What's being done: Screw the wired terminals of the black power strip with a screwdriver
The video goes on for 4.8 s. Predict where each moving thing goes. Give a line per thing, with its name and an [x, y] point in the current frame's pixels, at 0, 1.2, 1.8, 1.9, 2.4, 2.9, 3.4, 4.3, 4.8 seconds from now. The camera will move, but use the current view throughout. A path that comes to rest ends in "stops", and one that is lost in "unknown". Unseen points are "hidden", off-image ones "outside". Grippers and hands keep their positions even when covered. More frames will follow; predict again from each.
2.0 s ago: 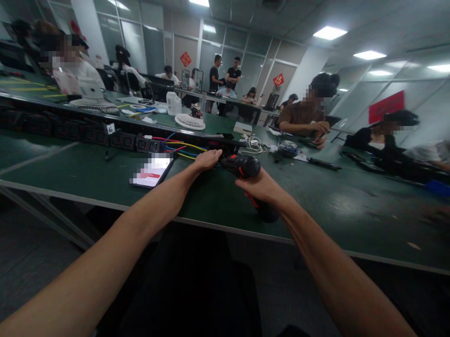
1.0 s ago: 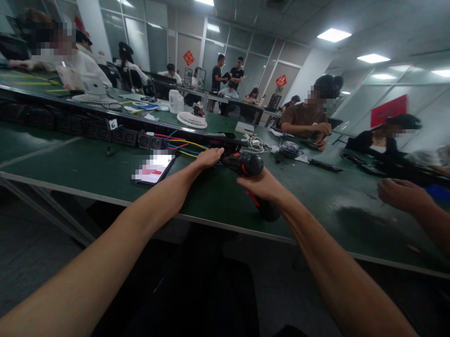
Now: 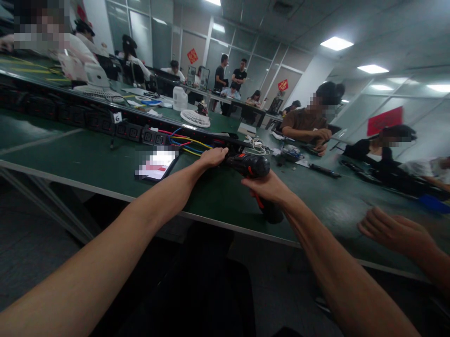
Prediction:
black and orange cordless screwdriver: [256, 176] [256, 176] [259, 175] [261, 173] [263, 170] [260, 172] stops

